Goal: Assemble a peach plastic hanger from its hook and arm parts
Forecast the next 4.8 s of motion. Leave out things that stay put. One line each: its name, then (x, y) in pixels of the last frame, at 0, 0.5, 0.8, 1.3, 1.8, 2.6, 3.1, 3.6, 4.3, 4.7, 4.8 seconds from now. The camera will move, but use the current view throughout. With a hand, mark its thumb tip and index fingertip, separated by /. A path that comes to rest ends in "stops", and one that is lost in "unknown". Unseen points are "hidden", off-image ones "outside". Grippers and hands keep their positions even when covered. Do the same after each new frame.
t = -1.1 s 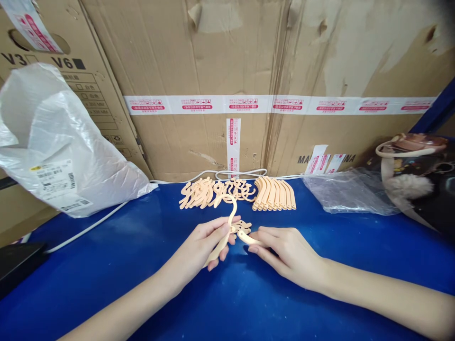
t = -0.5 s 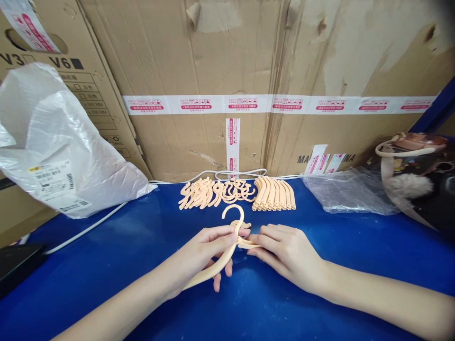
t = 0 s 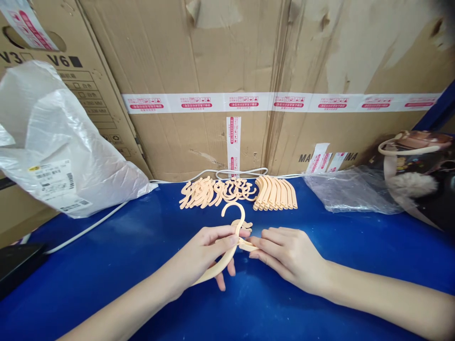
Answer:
peach hanger hook with attached arm: (230, 251) (234, 245) (236, 240) (237, 245) (263, 251) (278, 265) (277, 253) (273, 248) (276, 237) stops
peach plastic hanger arm: (250, 247) (250, 249) (250, 250) (247, 213) (256, 212) (252, 224) (263, 222) (261, 224) (270, 209) stops
small curved peach hanger clip: hidden hidden hidden (218, 240) (218, 240) (207, 240) (196, 231) (216, 221) (229, 248) stops
left hand: (245, 234)/(250, 234) (243, 238)/(251, 239) (235, 241)/(240, 248) (240, 253)/(243, 238) (245, 273)/(247, 266) (218, 244)/(232, 236) (209, 233)/(225, 223) (222, 223)/(221, 231) (246, 253)/(232, 255) stops
right hand: (254, 255)/(248, 245) (253, 256)/(254, 255) (251, 255)/(251, 253) (254, 245)/(251, 234) (263, 226)/(258, 231) (259, 229)/(257, 235) (274, 284)/(270, 278) (262, 267)/(254, 266) (257, 255)/(247, 243) stops

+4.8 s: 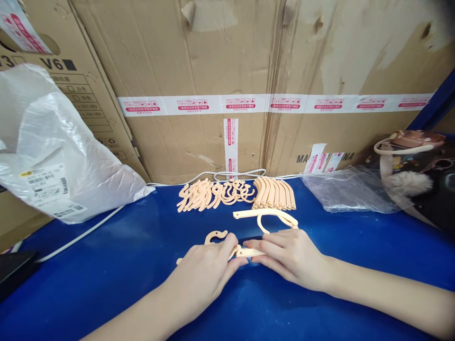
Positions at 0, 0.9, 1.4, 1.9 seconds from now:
right hand: (256, 259)/(246, 246) (255, 259)/(250, 257) (255, 260)/(252, 259) (255, 258)/(251, 255)

